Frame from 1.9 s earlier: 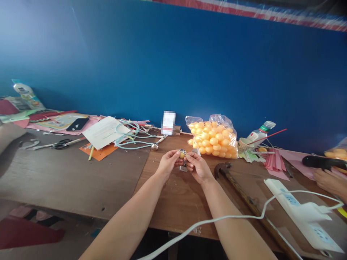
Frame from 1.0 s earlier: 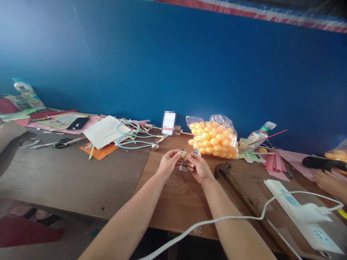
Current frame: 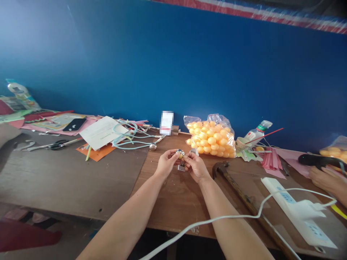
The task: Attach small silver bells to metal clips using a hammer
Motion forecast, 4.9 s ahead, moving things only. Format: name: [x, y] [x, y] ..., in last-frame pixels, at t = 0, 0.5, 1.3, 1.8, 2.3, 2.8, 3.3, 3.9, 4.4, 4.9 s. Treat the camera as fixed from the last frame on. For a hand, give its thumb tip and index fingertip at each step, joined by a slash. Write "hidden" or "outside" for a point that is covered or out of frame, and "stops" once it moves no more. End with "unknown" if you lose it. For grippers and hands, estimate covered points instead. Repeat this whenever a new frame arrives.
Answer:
small yellow ball with silver metal studs: [181, 155] [181, 154] [179, 154] [179, 155] [180, 154] [181, 155] [180, 154] [174, 153] stops
claw hammer with wooden handle: [249, 204] [249, 204] [249, 204] [247, 199] [241, 219] [215, 219] [210, 214] [246, 202] stops
left hand: [180, 152]/[179, 151] [178, 152]/[180, 152] [177, 149]/[180, 153] [179, 152]/[180, 154] [178, 152]/[180, 154] [178, 152]/[179, 154] [178, 152]/[179, 154] [173, 151]/[173, 151] stops
right hand: [184, 155]/[186, 157] [186, 154]/[187, 157] [203, 146]/[203, 151] [231, 185]/[238, 183] [224, 181]/[217, 185] [201, 182]/[196, 182] [199, 184]/[193, 183] [232, 186]/[236, 188] [202, 169]/[198, 169] [185, 162]/[184, 162]

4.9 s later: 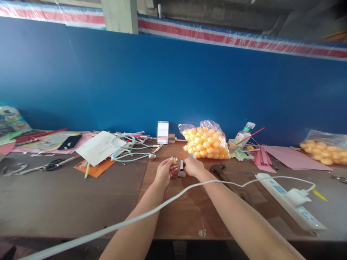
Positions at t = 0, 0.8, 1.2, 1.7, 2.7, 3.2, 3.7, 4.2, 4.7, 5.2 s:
small yellow ball with silver metal studs: [175, 160] [175, 162] [177, 160] [176, 160] [178, 161] [180, 161] [183, 162] stops
left hand: [173, 158]/[173, 160] [174, 158]/[173, 160] [174, 158]/[176, 159] [173, 159]/[178, 159] [175, 159]/[180, 160] [176, 160]/[180, 161] [179, 160]/[181, 161] [180, 161]/[181, 158] [179, 160]/[181, 159] [183, 161]/[182, 160]
right hand: [184, 168]/[183, 168] [187, 166]/[187, 166] [189, 163]/[189, 163] [192, 160]/[193, 161] [191, 161]/[191, 162] [191, 162]/[189, 162] [190, 162]/[189, 162] [193, 160]/[192, 161] [190, 162]/[189, 163] [189, 162]/[188, 163]

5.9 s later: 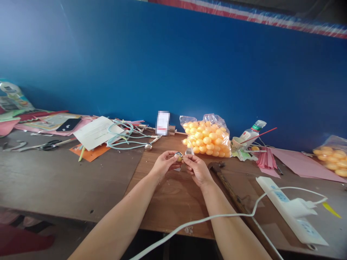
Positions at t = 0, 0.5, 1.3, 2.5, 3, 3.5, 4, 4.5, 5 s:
right hand: [185, 158]/[184, 158] [185, 157]/[184, 158] [184, 158]/[184, 159] [183, 158]/[185, 159] [182, 159]/[185, 160] [183, 158]/[185, 160] [182, 157]/[184, 160] [179, 161]/[182, 154] [178, 161]/[180, 154]

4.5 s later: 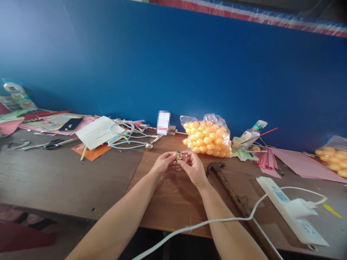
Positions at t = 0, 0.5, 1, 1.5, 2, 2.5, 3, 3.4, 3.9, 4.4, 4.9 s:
claw hammer with wooden handle: [242, 204] [242, 204] [242, 204] [242, 204] [242, 204] [242, 204] [242, 204] [242, 204] [242, 204] [239, 203] [202, 225]
left hand: [178, 154]/[178, 155] [180, 155]/[178, 155] [180, 155]/[178, 154] [181, 157]/[179, 154] [180, 154]/[178, 154] [180, 155]/[177, 155] [180, 155]/[177, 155] [180, 155]/[177, 155] [174, 150]/[176, 148] stops
right hand: [179, 160]/[183, 153] [179, 160]/[181, 153] [180, 160]/[181, 153] [182, 157]/[182, 153] [183, 157]/[182, 152] [180, 160]/[180, 154] [179, 160]/[180, 154] [180, 159]/[180, 154] [214, 158]/[215, 154] [224, 184]/[229, 189] [195, 180]/[189, 180]

